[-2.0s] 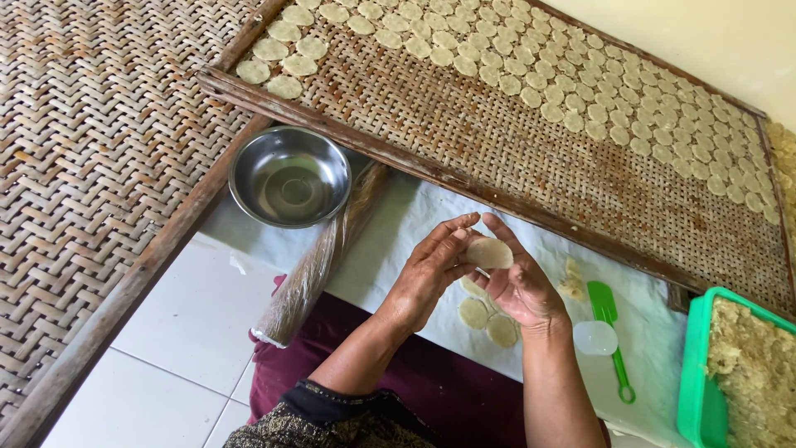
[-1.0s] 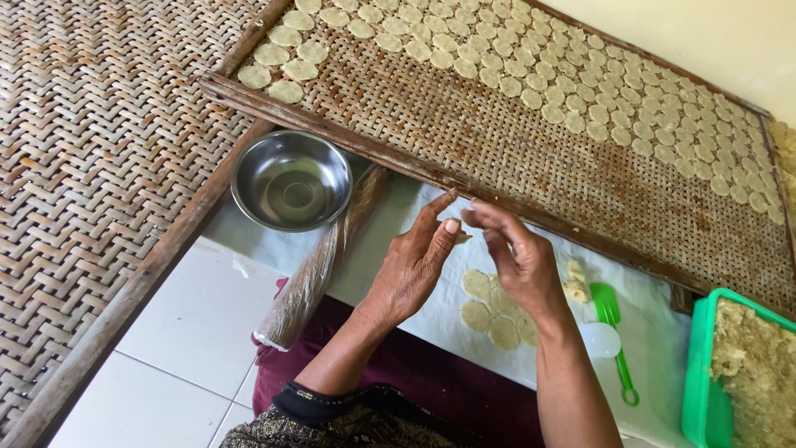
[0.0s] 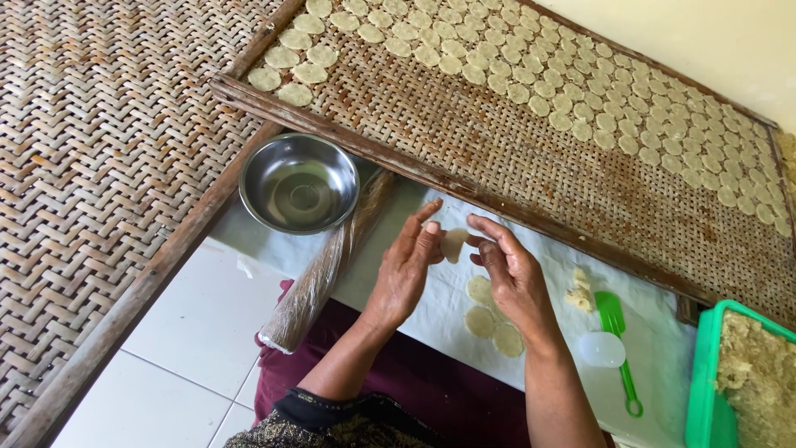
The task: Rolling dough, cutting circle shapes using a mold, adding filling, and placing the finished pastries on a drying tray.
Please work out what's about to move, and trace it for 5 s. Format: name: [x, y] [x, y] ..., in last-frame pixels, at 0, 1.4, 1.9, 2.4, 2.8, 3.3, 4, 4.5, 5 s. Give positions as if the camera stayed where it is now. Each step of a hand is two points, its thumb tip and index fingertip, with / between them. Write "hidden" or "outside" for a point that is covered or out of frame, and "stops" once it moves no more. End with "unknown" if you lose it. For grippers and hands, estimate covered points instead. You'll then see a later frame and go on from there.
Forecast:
round flat dough disc: [453, 244] [352, 31] [351, 41] [345, 29] [353, 43] [345, 36] [350, 47] stops
left hand: [432, 225]/[437, 204] [478, 276]/[478, 264] unknown
right hand: [482, 244]/[472, 219] [365, 15]/[359, 7] [365, 24]/[358, 19] [358, 15]/[351, 9] [369, 28]/[363, 22] [362, 23]/[353, 17] [375, 40]/[359, 26] [379, 44]/[358, 31] [395, 55]/[367, 26]

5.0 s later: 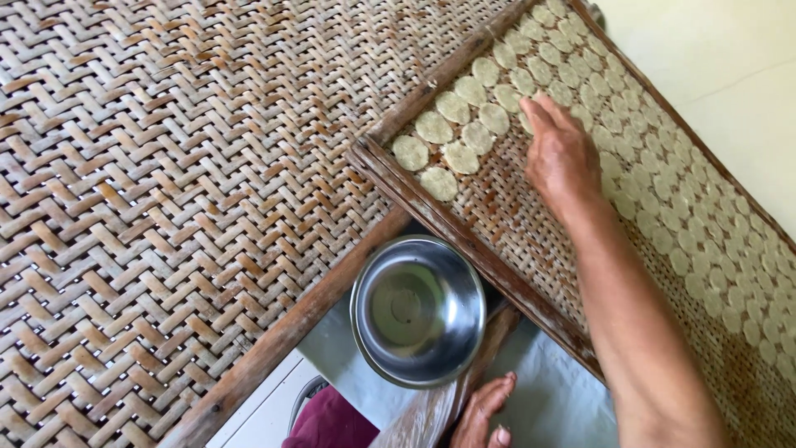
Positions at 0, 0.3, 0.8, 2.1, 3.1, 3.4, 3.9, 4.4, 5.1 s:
left hand: [506, 424]/[506, 384] [501, 415]/[501, 369] [492, 412]/[496, 370] [485, 412]/[493, 376] [480, 410]/[495, 379] [477, 409]/[496, 382] [472, 416]/[498, 386] stops
right hand: [543, 146]/[528, 101] [648, 304]/[662, 301] outside outside outside outside outside outside outside

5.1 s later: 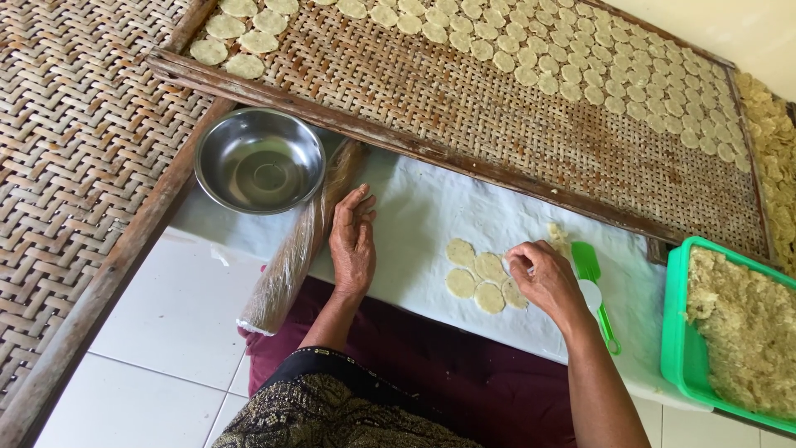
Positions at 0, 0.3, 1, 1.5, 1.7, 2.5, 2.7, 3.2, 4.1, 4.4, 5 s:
round flat dough disc: [512, 264] [513, 262] [493, 114] [331, 11] outside stops
left hand: [362, 221]/[365, 187] [363, 221]/[366, 187] [380, 219]/[382, 188] [413, 233]/[434, 218] [447, 228]/[447, 223] [435, 213]/[434, 202] [434, 210]/[433, 199] [403, 216]/[407, 183] [377, 196]/[378, 164] stops
right hand: [514, 262]/[509, 257] [518, 262]/[520, 250] [509, 105]/[498, 103] outside/[337, 0] outside outside outside [367, 2]/outside [537, 229]/[521, 218] [538, 244]/[517, 229] [534, 249]/[505, 226]

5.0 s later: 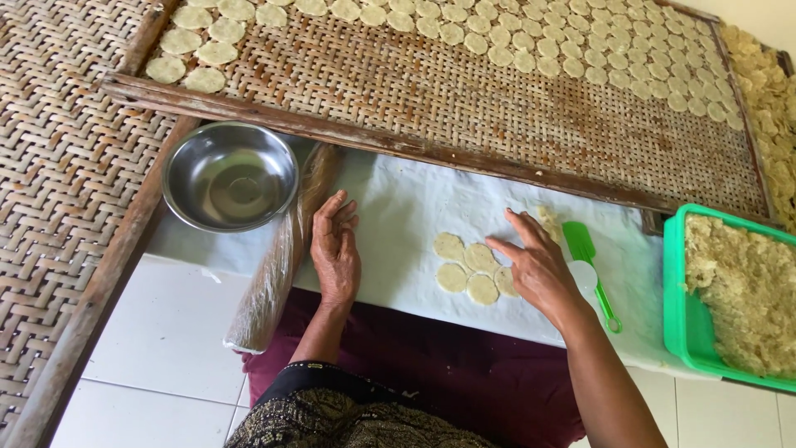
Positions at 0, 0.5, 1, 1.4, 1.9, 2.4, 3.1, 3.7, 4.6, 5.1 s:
right hand: [519, 263]/[487, 241] [565, 251]/[543, 227] [556, 248]/[548, 233] [521, 279]/[499, 262] [521, 286]/[501, 278] [515, 286]/[499, 270] [515, 288]/[499, 270] [528, 296]/[512, 285] [549, 237]/[563, 217] [508, 297]/[517, 281]

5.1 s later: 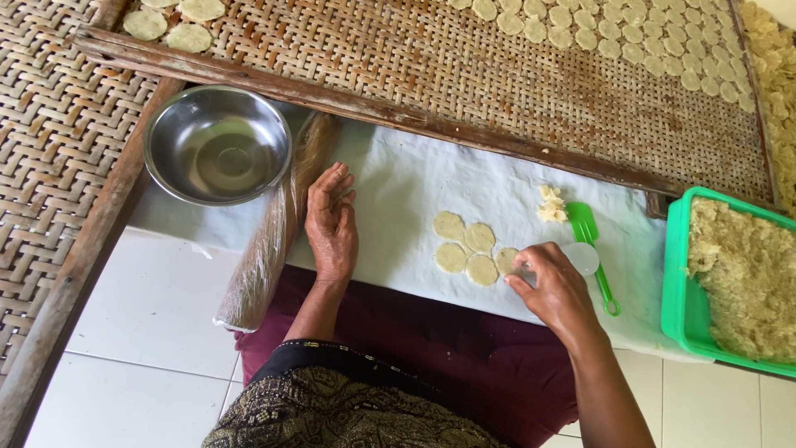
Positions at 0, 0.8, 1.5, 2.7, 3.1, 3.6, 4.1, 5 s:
round flat dough disc: [507, 261] [511, 261] [511, 135] outside outside outside outside outside
left hand: [341, 207]/[344, 168] [343, 208]/[346, 170] [363, 207]/[363, 169] [401, 196]/[408, 178] [392, 194]/[407, 179] [399, 193]/[410, 177] [401, 194]/[411, 180] [398, 204]/[407, 177]
right hand: [508, 282]/[519, 266] [527, 261]/[521, 235] [544, 128]/[534, 98] outside outside outside outside outside

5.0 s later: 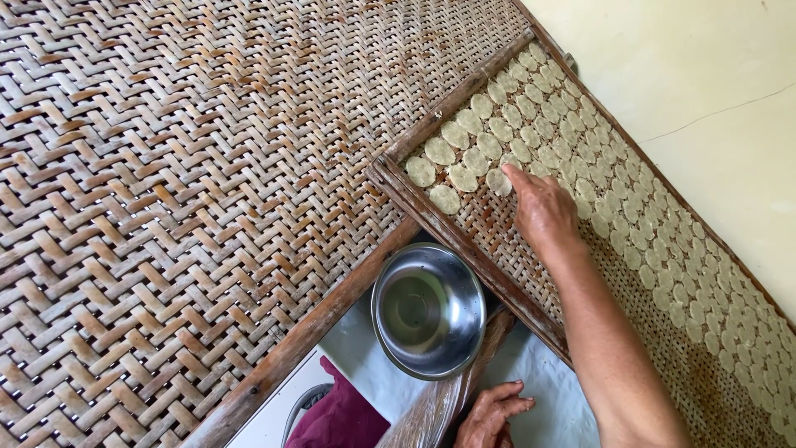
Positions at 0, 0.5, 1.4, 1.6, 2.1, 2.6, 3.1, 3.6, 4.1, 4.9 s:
round flat dough disc: outside outside outside outside outside outside outside [591, 333] [483, 184] [484, 190]
left hand: [501, 422]/[526, 406] [492, 435]/[531, 398] [473, 408]/[505, 382] [472, 408]/[507, 383] [474, 405]/[505, 384] [473, 404]/[503, 385] [476, 407]/[506, 386] [491, 425]/[526, 396] [496, 430]/[532, 399] [501, 424]/[536, 394]
right hand: [530, 202]/[507, 165] [590, 311]/[585, 272] outside outside outside outside outside [625, 335]/[618, 312] [508, 187]/[506, 170] [512, 202]/[505, 178]

